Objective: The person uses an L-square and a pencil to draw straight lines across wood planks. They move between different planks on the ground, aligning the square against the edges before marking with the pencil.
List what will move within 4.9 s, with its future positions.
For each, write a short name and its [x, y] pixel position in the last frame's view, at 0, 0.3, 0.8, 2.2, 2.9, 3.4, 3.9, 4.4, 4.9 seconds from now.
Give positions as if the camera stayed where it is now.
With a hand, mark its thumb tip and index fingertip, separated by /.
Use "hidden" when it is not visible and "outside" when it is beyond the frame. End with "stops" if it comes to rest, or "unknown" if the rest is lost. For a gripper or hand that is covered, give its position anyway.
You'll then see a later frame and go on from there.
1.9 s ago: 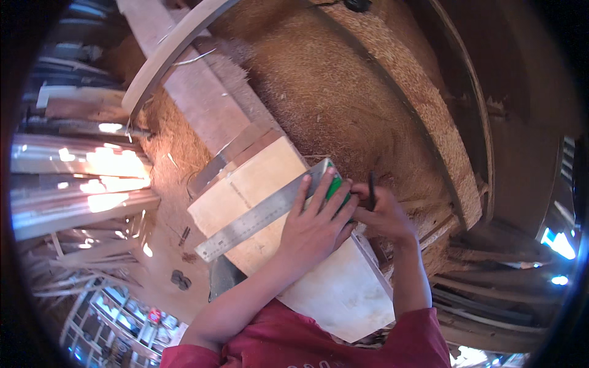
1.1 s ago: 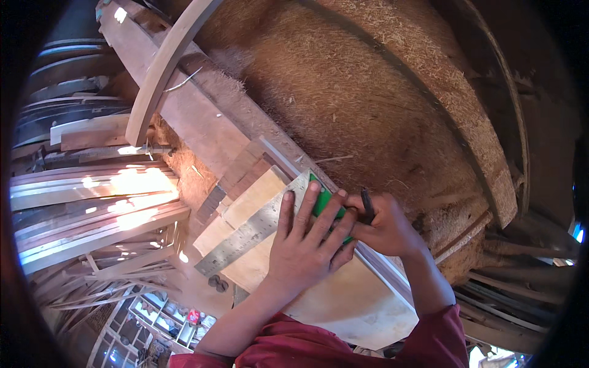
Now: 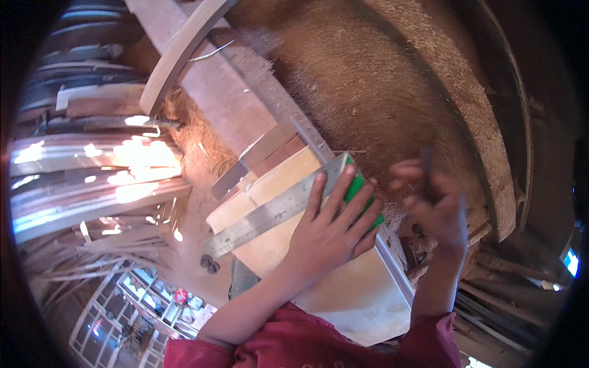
metal L-square with green handle: [290, 202] [275, 210] [332, 174] [286, 200] [270, 207] [285, 203] [370, 250] [329, 343] [330, 337]
black pencil: [426, 173] [323, 198] [239, 221] [277, 190] [250, 195] [393, 280] [374, 336] [348, 341] [334, 342]
pale wood plank: [318, 262] [318, 262] [318, 262] [318, 262] [318, 262] [318, 262] [318, 262] [318, 262] [355, 290]
left hand: [373, 232]/[375, 202] [377, 228]/[380, 198] [386, 223]/[394, 190] [389, 227]/[397, 197] [383, 223]/[388, 190] [375, 216]/[374, 193] [362, 265]/[393, 236] [352, 344]/[380, 333] [381, 293]/[396, 264]
right hand: [409, 193]/[401, 175] [302, 201]/[291, 193] [224, 233]/[227, 226] [259, 204]/[263, 198] [261, 200]/[255, 190] [381, 285]/[387, 268] [367, 333]/[366, 323] [317, 366]/[323, 351] [329, 338]/[324, 338]

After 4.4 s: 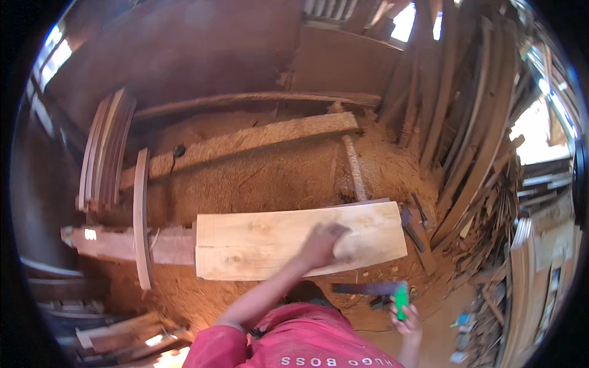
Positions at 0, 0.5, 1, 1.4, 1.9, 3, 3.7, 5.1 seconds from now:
metal L-square with green handle: [379, 290] [415, 297] [404, 293] [393, 304] [372, 314] [351, 365] [423, 267] [374, 239]
black pencil: [398, 274] [423, 294] hidden hidden hidden hidden hidden [371, 267]
pale wood plank: [299, 243] [302, 250] [300, 258] [292, 261] [222, 181] [265, 154] [273, 144] [273, 144]
left hand: [351, 259]/[347, 232] [323, 228]/[307, 214] [321, 245]/[303, 229] [297, 257]/[289, 235] [208, 189]/[193, 172] [252, 127]/[244, 131] [309, 210]/[305, 204] [357, 268]/[377, 247]
right hand: [405, 308]/[394, 299] [414, 299]/[414, 304] [402, 302]/[404, 306] [389, 313]/[391, 316] [366, 319]/[369, 322] [345, 365]/outside [402, 298]/[407, 294] [364, 258]/[360, 256]

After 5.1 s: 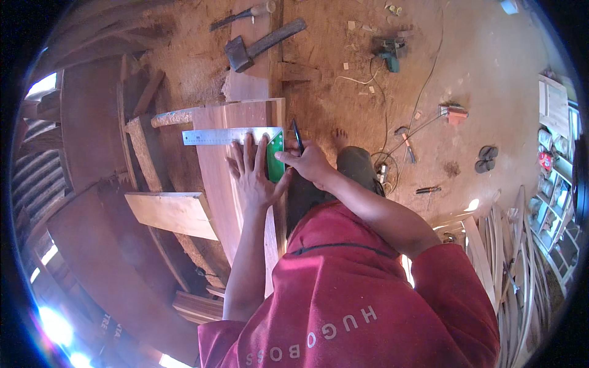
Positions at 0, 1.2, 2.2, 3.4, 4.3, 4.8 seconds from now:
metal L-square with green handle: [250, 137] [251, 136] [229, 137] [229, 135] [239, 131] [240, 131]
black pencil: [298, 138] [297, 140] [210, 112] [228, 120] [192, 126] [210, 116]
left hand: [290, 170]/[262, 137] [291, 170]/[263, 137] [294, 169]/[267, 137] [298, 169]/[272, 135] [302, 171]/[276, 133] [302, 172]/[275, 134]
right hand: [277, 158]/[276, 156] [278, 155]/[285, 162] [202, 123]/[202, 118] [222, 131]/[219, 125] [197, 133]/[203, 122] [208, 128]/[206, 125]

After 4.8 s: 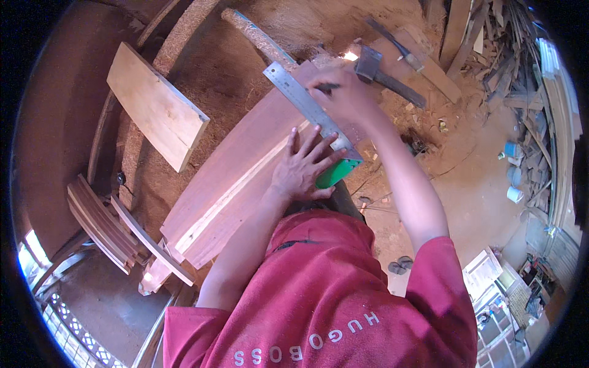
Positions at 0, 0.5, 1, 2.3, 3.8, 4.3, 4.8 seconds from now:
metal L-square with green handle: [318, 117] [317, 116] [316, 115] [331, 115] [337, 120] [336, 119] [329, 108]
black pencil: [325, 87] [365, 140] [290, 51] [360, 161] [364, 160] [363, 160] [375, 94]
right hand: [313, 93]/[310, 87] [358, 142]/[358, 136] [280, 62]/[285, 59] [341, 162]/[336, 159] [348, 157]/[343, 149] [347, 158]/[340, 155] [369, 88]/[363, 86]

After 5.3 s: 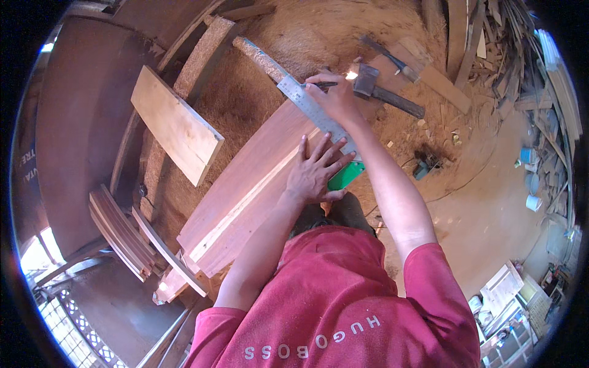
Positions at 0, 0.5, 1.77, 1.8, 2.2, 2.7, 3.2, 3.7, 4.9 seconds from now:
metal L-square with green handle: [324, 122] [326, 124] [326, 122] [327, 122] [329, 124] [325, 121] [323, 158] [320, 195] [216, 243]
black pencil: [322, 85] [347, 116] [332, 92] [339, 99] [388, 152] [300, 62] [399, 155] [402, 242] [244, 141]
right hand: [310, 88]/[309, 83] [334, 117]/[334, 111] [320, 98]/[322, 95] [326, 104]/[328, 101] [377, 153]/[378, 152] [294, 75]/[299, 73] [382, 157]/[381, 154] [395, 239]/[398, 244] [232, 143]/[240, 140]

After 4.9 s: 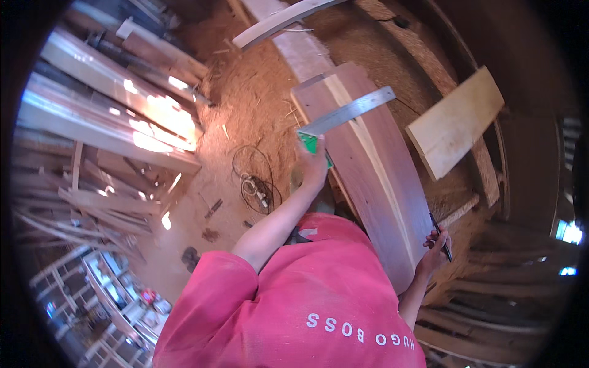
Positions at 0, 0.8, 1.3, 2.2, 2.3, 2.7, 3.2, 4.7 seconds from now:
black pencil: [440, 236] [399, 131] [392, 126] [385, 118] [375, 112] [337, 98] [334, 99] [304, 115]
left hand: [320, 136]/[307, 137] [328, 138]/[316, 141] [327, 135]/[314, 136] [325, 135]/[313, 137] [325, 135]/[313, 137] [325, 136]/[313, 138] [325, 135]/[311, 136] [330, 142]/[307, 132]
right hand: [446, 231]/[439, 226] [391, 125]/[391, 126] [384, 120]/[383, 122] [376, 112]/[374, 114] [366, 108]/[364, 112] [323, 100]/[327, 107] [320, 102]/[324, 107] [300, 119]/[301, 115]

